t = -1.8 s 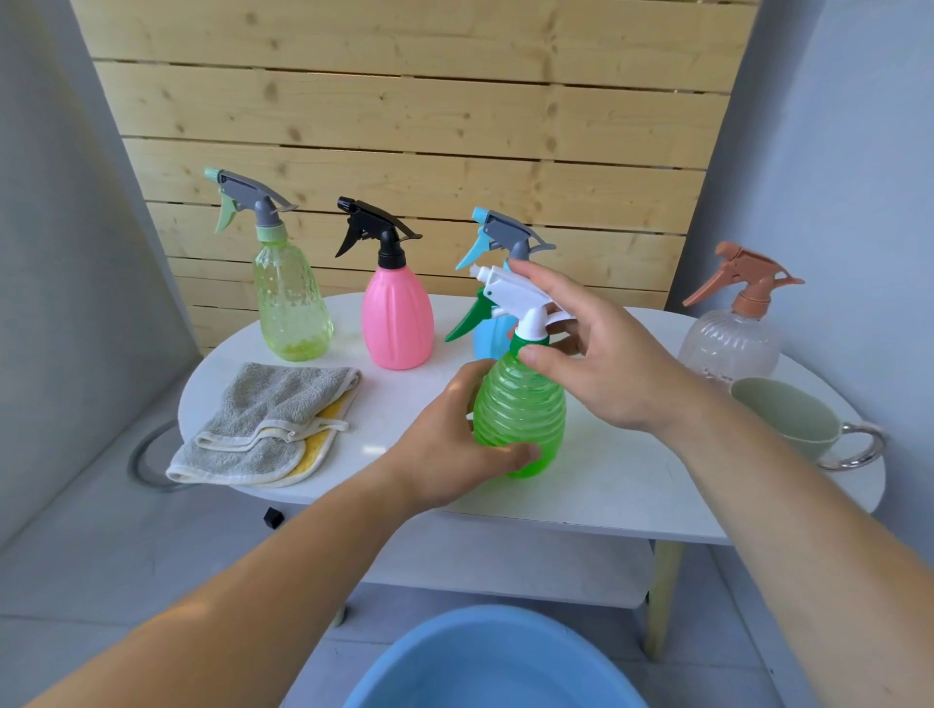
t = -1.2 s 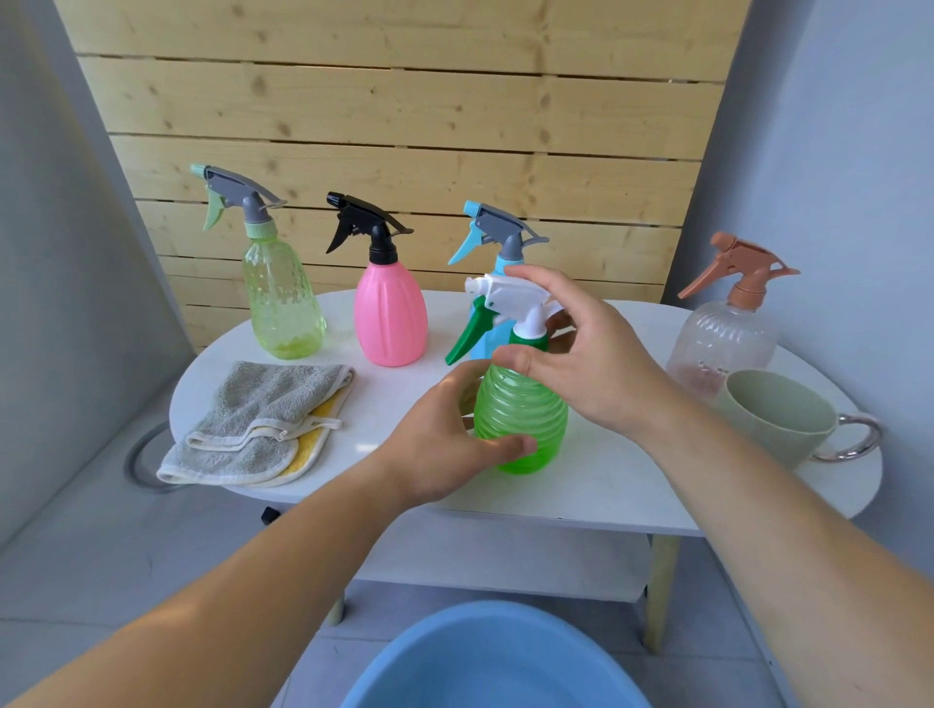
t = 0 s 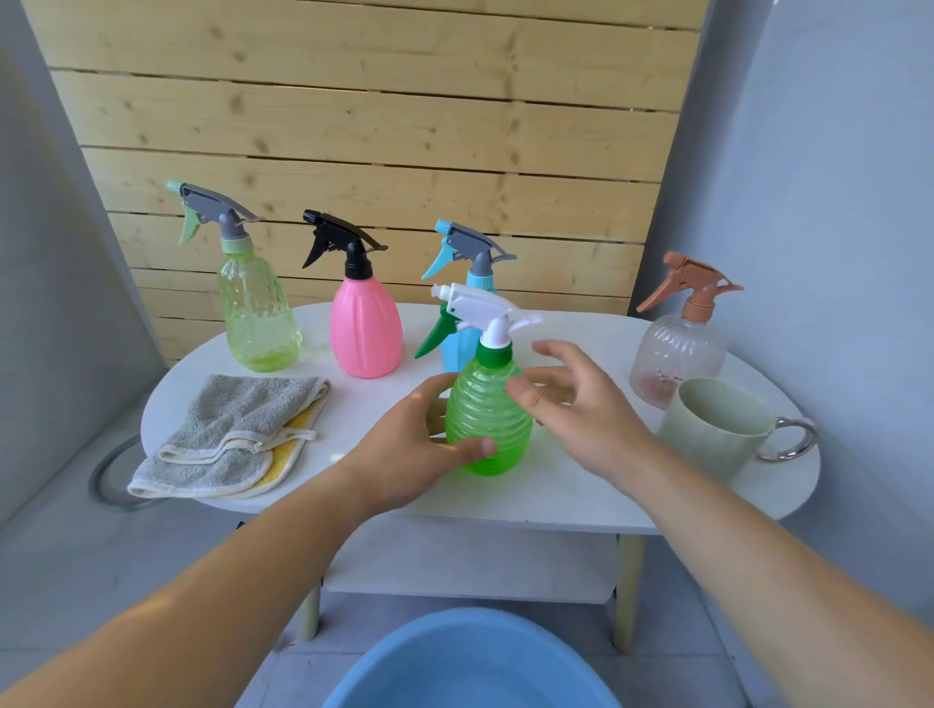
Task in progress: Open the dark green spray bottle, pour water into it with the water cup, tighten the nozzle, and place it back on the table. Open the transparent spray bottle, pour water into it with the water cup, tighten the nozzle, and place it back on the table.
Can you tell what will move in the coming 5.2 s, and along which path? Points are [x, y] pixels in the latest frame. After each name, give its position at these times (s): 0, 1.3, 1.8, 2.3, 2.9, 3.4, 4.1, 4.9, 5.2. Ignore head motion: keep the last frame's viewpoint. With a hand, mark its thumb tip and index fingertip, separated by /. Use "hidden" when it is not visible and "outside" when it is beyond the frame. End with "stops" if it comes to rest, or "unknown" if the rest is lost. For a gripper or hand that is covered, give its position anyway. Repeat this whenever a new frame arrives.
dark green ribbed spray bottle: [489, 400] [574, 331] stops
transparent ribbed bottle: [677, 359] [677, 359] [677, 359] [745, 296] [558, 595] [542, 578] [565, 570] [443, 501] [455, 535]
brown spray nozzle: [695, 280] [695, 280] [695, 280] [770, 198] [655, 403] [650, 414] [664, 421] [674, 368] [580, 417]
left hand: [486, 451]/[478, 387] [588, 352]/[577, 323] [604, 370]/[565, 353] [631, 373]/[598, 318] outside/[508, 545] [519, 580]/[509, 541] [573, 657]/[528, 534] [402, 519]/[414, 502] [440, 559]/[433, 545]
right hand: [505, 382]/[523, 350] [607, 285]/[593, 295] [737, 227]/[740, 237] [790, 221]/[806, 201] [626, 474]/[637, 440] [624, 479]/[634, 459] [647, 477]/[646, 446] [660, 398]/[647, 388] [570, 425]/[566, 433]

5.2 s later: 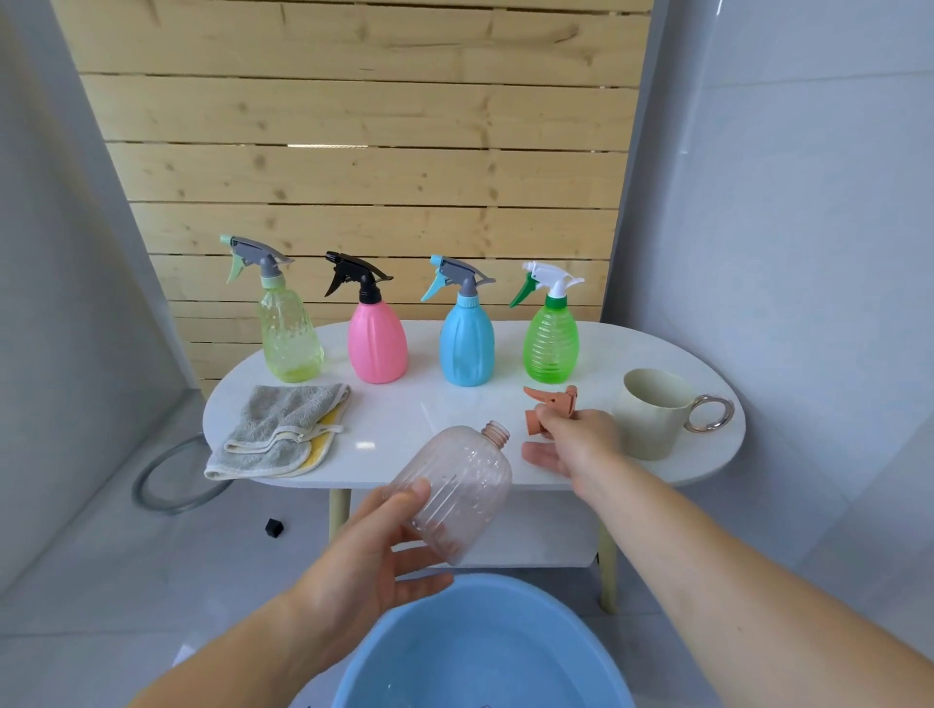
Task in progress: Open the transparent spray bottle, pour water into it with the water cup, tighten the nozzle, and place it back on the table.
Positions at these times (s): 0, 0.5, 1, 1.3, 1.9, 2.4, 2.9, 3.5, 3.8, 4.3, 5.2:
transparent ribbed bottle: [454, 489] [478, 487] [542, 484] [545, 495] [495, 558] [424, 658] [432, 675] [429, 655] [428, 620] [421, 594] [436, 611]
brown spray nozzle: [555, 407] [541, 421] stops
cream cup with metal ring handle: [654, 413] [654, 413] [654, 413] [652, 411] [544, 668] [506, 703] [496, 686] outside [468, 706] [507, 596] [477, 516]
left hand: [443, 494]/[438, 496] [458, 491]/[464, 491] [524, 498]/[528, 492] [523, 509]/[531, 495] [489, 627]/[497, 566] outside/[421, 658] outside/[429, 668] [429, 695]/[426, 651] [430, 671]/[425, 620] outside/[412, 584] outside/[421, 571]
right hand: [540, 410]/[537, 416] [560, 395]/[569, 414] [717, 406]/[711, 379] [706, 425]/[707, 441] [587, 622]/[604, 665] outside outside outside [507, 688]/outside [579, 558]/[583, 612] [576, 497]/[555, 520]

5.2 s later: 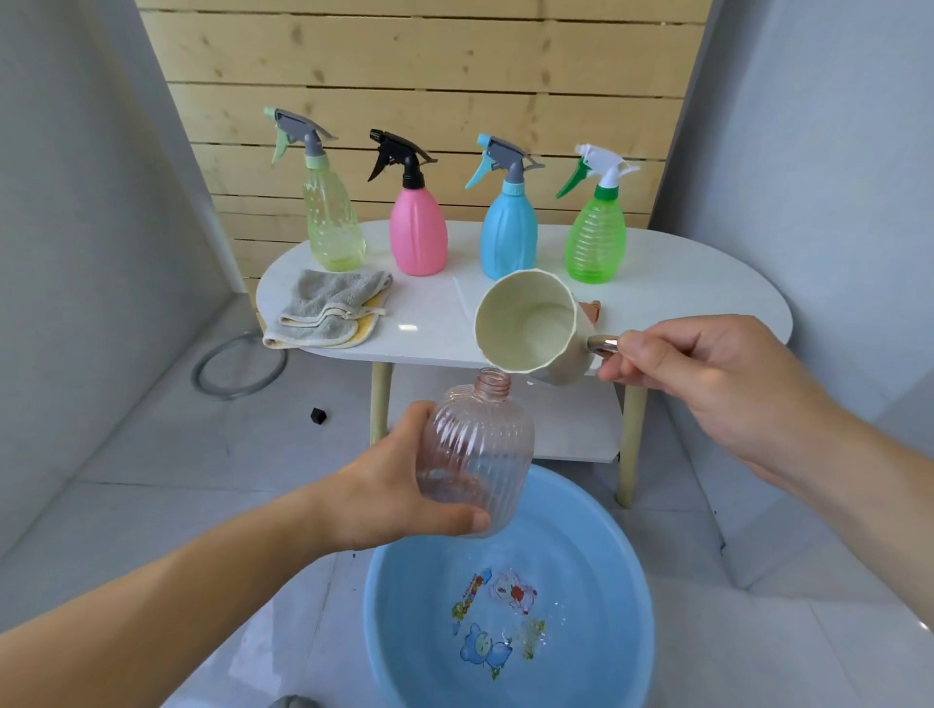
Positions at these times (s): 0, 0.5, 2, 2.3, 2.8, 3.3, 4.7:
cream cup with metal ring handle: [536, 327] [543, 319] [550, 308] [551, 306] [553, 300] [556, 287] [524, 521]
left hand: [481, 521]/[464, 420] [488, 519]/[483, 407] [501, 519]/[485, 411] [502, 520]/[485, 410] [501, 522]/[485, 409] [503, 524]/[487, 415] [478, 523]/[463, 425]
right hand: [625, 335]/[600, 364] [628, 335]/[614, 364] [631, 337]/[620, 354] [635, 337]/[617, 349] [636, 343]/[620, 351] [641, 337]/[627, 347] [535, 526]/[555, 551]

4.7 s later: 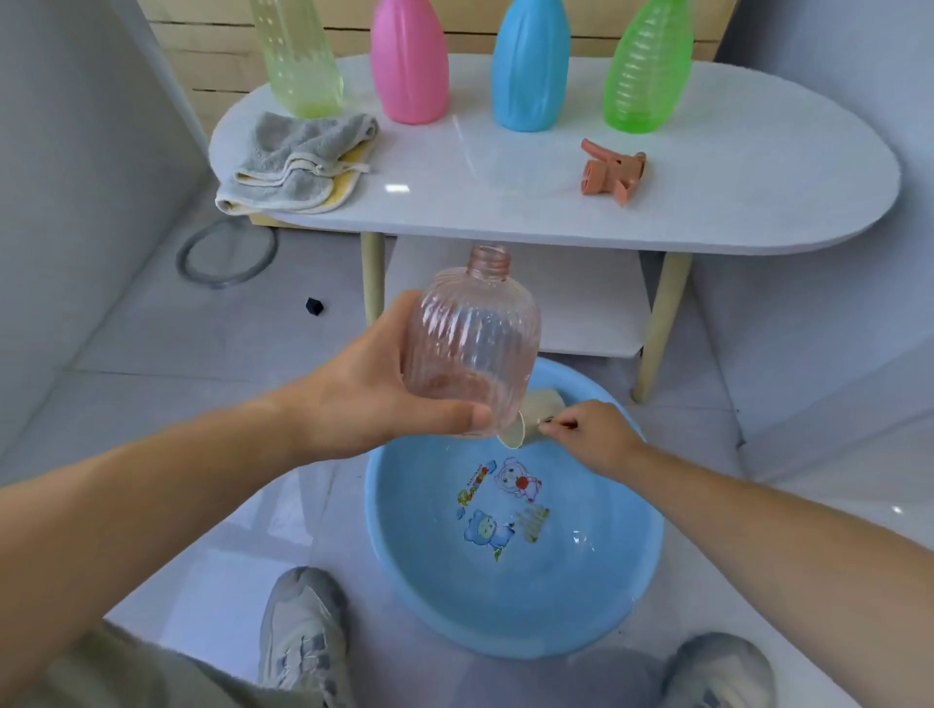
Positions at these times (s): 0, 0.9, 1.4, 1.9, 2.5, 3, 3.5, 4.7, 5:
transparent ribbed bottle: [471, 347] [477, 365] [468, 353] [449, 297] [486, 325] [500, 329] [502, 332] [501, 336] [503, 340]
cream cup with metal ring handle: [533, 418] [511, 434] [492, 467] [507, 409] [631, 143] [613, 98] [624, 81] [637, 76] [642, 59]
left hand: [479, 422]/[463, 307] [481, 426]/[478, 327] [478, 421]/[469, 319] [468, 378]/[441, 254] [500, 414]/[481, 280] [511, 415]/[495, 279] [517, 418]/[502, 281] [519, 423]/[502, 284] [518, 425]/[503, 289]
right hand: [544, 423]/[564, 449] [526, 465]/[537, 462] [528, 485]/[540, 499] [575, 411]/[580, 440] [799, 156]/[721, 239] [813, 112]/[708, 197] [830, 120]/[732, 197] [780, 139]/[736, 188] [821, 114]/[738, 183]

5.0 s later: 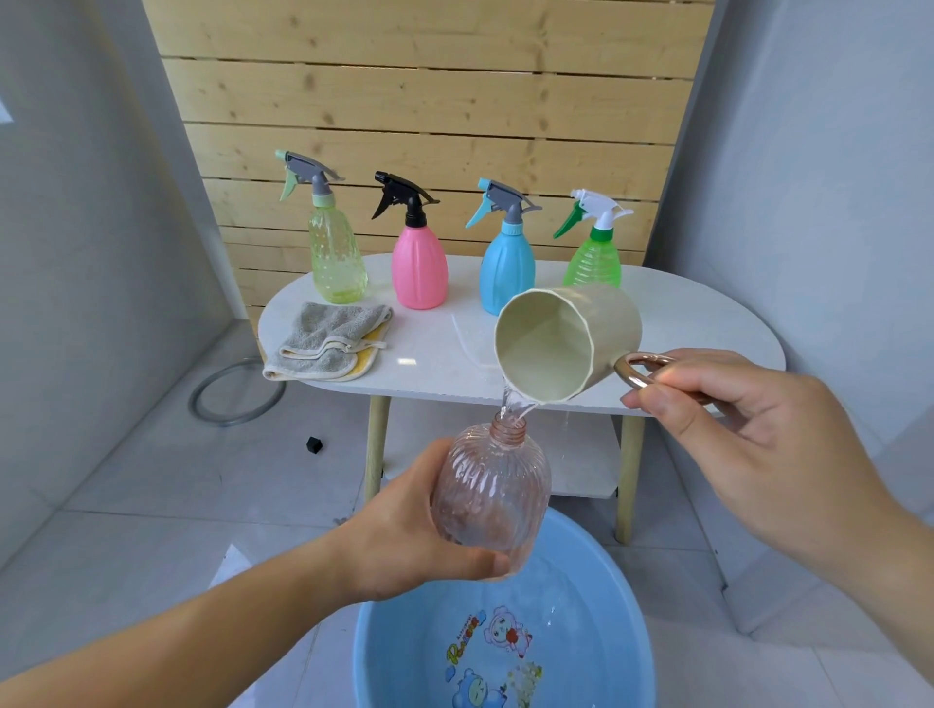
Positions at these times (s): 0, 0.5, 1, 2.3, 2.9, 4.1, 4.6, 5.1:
transparent ribbed bottle: [492, 495] [493, 496] [492, 498] [471, 509] [471, 509] [457, 488] [457, 477] [475, 495]
cream cup with metal ring handle: [566, 343] [568, 335] [564, 325] [520, 560] [505, 579] [472, 600] [541, 437] [543, 378]
left hand: [506, 569]/[491, 452] [504, 571]/[491, 453] [504, 572]/[490, 455] [474, 587]/[475, 471] [479, 583]/[476, 480] [465, 558]/[453, 458] [470, 553]/[455, 448] [490, 581]/[467, 451]
right hand: [657, 388]/[631, 407] [655, 390]/[631, 404] [644, 398]/[635, 410] [529, 578]/[552, 600] [526, 615]/[537, 620] [517, 584]/[529, 609] [619, 433]/[629, 482] [641, 387]/[622, 436]

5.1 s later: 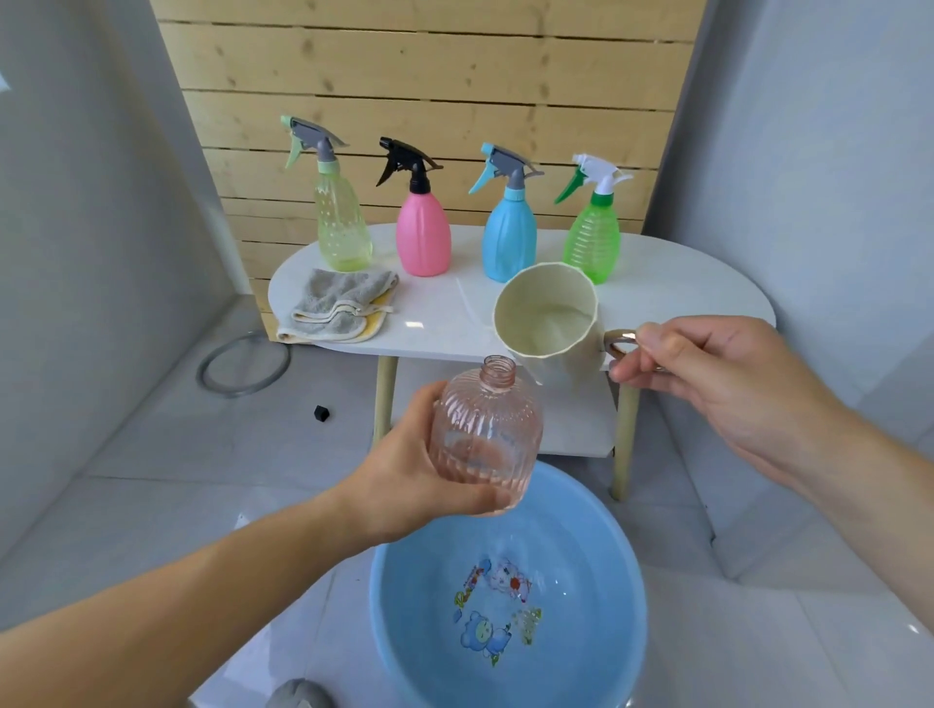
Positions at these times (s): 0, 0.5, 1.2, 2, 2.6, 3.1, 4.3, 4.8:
transparent ribbed bottle: [486, 435] [489, 435] [489, 439] [492, 442] [491, 444] [492, 444] [478, 446] [466, 493]
cream cup with metal ring handle: [549, 323] [549, 310] [552, 311] [555, 309] [556, 301] [557, 296] [540, 382] [522, 525]
left hand: [501, 506]/[477, 398] [505, 507]/[484, 406] [505, 508]/[485, 409] [506, 511]/[487, 412] [505, 512]/[488, 411] [508, 513]/[488, 410] [493, 512]/[476, 412] [469, 560]/[468, 458]
right hand: [639, 328]/[621, 372] [642, 322]/[611, 355] [628, 330]/[618, 364] [635, 333]/[618, 356] [639, 336]/[619, 350] [638, 338]/[624, 350] [594, 388]/[581, 417] [535, 540]/[552, 561]

